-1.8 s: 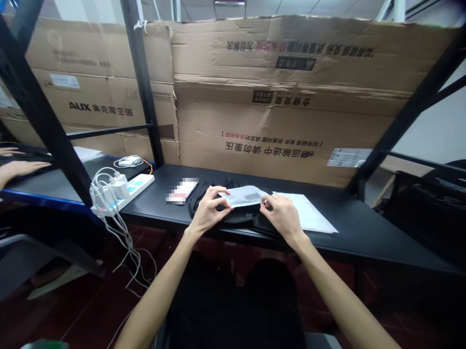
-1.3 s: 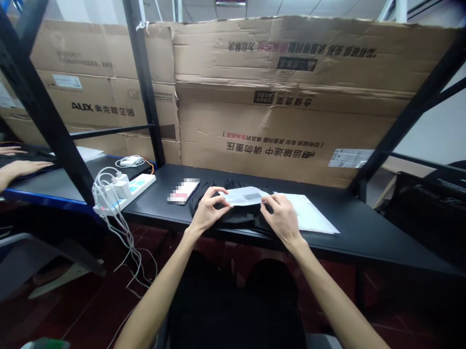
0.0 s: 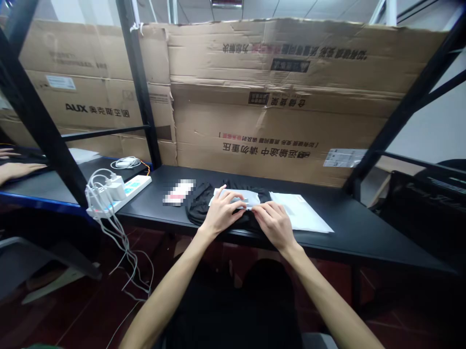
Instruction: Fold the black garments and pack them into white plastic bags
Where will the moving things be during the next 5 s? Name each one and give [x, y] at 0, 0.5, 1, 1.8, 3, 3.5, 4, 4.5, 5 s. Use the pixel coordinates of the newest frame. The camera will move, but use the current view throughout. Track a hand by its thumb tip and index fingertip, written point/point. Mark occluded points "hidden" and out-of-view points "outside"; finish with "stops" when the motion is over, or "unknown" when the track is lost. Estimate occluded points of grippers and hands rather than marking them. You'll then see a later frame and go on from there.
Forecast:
white plastic bag: [237, 198] [237, 200] [229, 199] [221, 198] [220, 194] [265, 167] [266, 179] [270, 180] [270, 180]
black garment: [237, 215] [237, 215] [237, 215] [237, 215] [237, 215] [237, 215] [237, 215] [237, 215] [243, 200]
left hand: [244, 208]/[245, 208] [239, 208]/[241, 208] [234, 205]/[236, 204] [234, 205]/[235, 203] [228, 200]/[233, 200] [222, 206]/[228, 199] [223, 209]/[228, 203] [228, 183]/[231, 181] [227, 181]/[230, 178]
right hand: [257, 210]/[251, 211] [257, 211]/[249, 210] [255, 212]/[246, 208] [241, 209]/[239, 205] [243, 200]/[232, 191] [281, 175]/[270, 165] [266, 186]/[267, 180] [259, 186]/[260, 186] [266, 188]/[264, 184]

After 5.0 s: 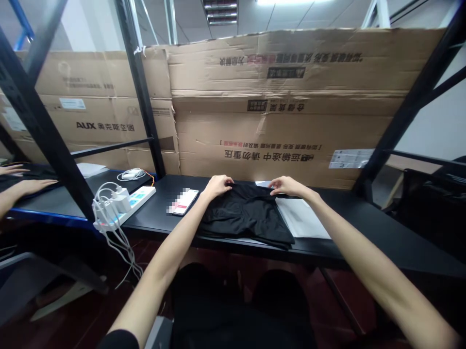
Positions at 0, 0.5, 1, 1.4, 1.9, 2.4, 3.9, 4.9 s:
black garment: [245, 211] [242, 216] [241, 216] [236, 217] [237, 216] [237, 211] [241, 209] [255, 213]
left hand: [231, 188]/[233, 185] [227, 199]/[231, 199] [225, 205]/[229, 206] [204, 229]/[206, 223] [197, 220]/[201, 220] [200, 195]/[202, 195] [207, 200]/[206, 197] [250, 216]/[253, 211]
right hand: [270, 194]/[269, 190] [279, 207]/[266, 204] [270, 215]/[268, 211] [279, 241]/[280, 236] [288, 232]/[287, 234] [285, 200]/[285, 202] [209, 209]/[227, 197] [248, 220]/[259, 204]

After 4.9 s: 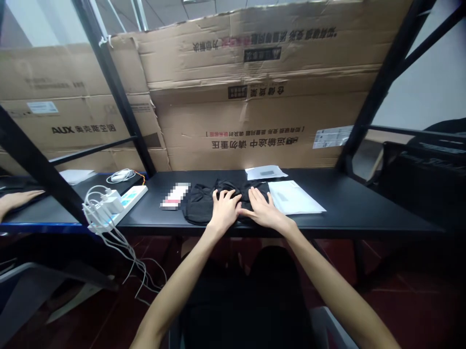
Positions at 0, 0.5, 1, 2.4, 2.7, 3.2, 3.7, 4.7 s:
black garment: [240, 199] [233, 197] [227, 194] [243, 195] [243, 195] [240, 202] [245, 200] hidden
white plastic bag: [294, 197] [294, 197] [294, 197] [292, 196] [282, 189] [239, 188] [237, 185] [230, 176]
left hand: [239, 203]/[243, 198] [220, 188]/[215, 187] [212, 189]/[209, 177] [247, 195]/[245, 186] [247, 190]/[245, 179] [235, 187]/[240, 186] [231, 187]/[238, 187] [231, 190]/[236, 179]
right hand: [237, 206]/[248, 190] [226, 204]/[237, 188] [216, 210]/[222, 195] [281, 198]/[278, 199] [281, 190]/[279, 189] [244, 187]/[240, 187] [240, 206]/[239, 210] unknown

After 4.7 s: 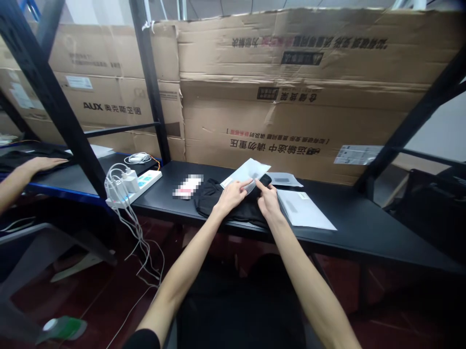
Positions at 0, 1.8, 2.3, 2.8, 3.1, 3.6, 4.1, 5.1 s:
white plastic bag: [245, 175] [240, 186] [237, 184] [247, 183] [252, 185] [247, 189] [245, 187] [243, 193]
left hand: [244, 190]/[252, 180] [245, 189]/[249, 184] [245, 194]/[250, 187] [240, 197]/[249, 191] [242, 196]/[249, 191] [243, 197]/[250, 195] [243, 198]/[250, 197] [233, 205]/[235, 207]

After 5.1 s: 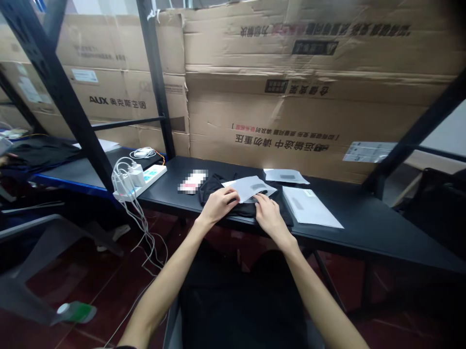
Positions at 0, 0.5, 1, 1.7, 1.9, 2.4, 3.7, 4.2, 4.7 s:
white plastic bag: [249, 188] [247, 189] [245, 189] [249, 189] [244, 189] [254, 175] [284, 171] [288, 170] [288, 170]
black garment: [244, 207] [244, 207] [244, 207] [244, 207] [244, 207] [244, 207] [244, 207] [244, 207] [262, 196]
left hand: [238, 200]/[240, 202] [237, 200]/[239, 202] [236, 202]/[237, 205] [236, 200]/[236, 202] [238, 200]/[237, 201] [232, 195]/[240, 187] [235, 198]/[240, 194] [235, 198]/[240, 195] [237, 176]/[240, 172]
right hand: [257, 204]/[249, 197] [242, 204]/[239, 203] [263, 195]/[261, 199] [269, 195]/[262, 185] [257, 197]/[246, 186] [270, 184]/[259, 169] [274, 174]/[278, 167] [276, 186]/[279, 186] [279, 186]/[277, 185]

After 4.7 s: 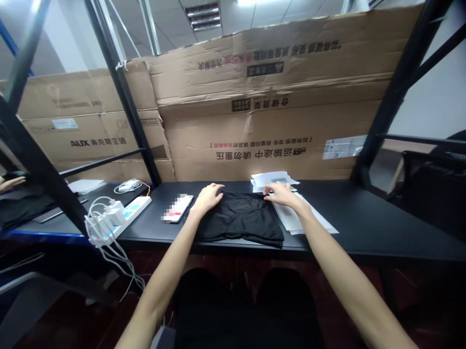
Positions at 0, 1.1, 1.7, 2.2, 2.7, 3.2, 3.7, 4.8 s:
black garment: [240, 216] [236, 218] [237, 218] [230, 219] [230, 217] [229, 217] [230, 209] [231, 210]
left hand: [222, 195]/[225, 189] [217, 201]/[220, 201] [212, 207]/[219, 210] [200, 222]/[201, 220] [194, 230]/[196, 227] [191, 224]/[193, 223] [194, 201]/[196, 200] [194, 213]/[195, 207]
right hand: [266, 197]/[265, 196] [274, 202]/[268, 203] [262, 209]/[269, 211] [261, 235]/[264, 232] [270, 235]/[273, 236] [273, 226]/[273, 229] [268, 199]/[269, 203] [215, 215]/[220, 194]

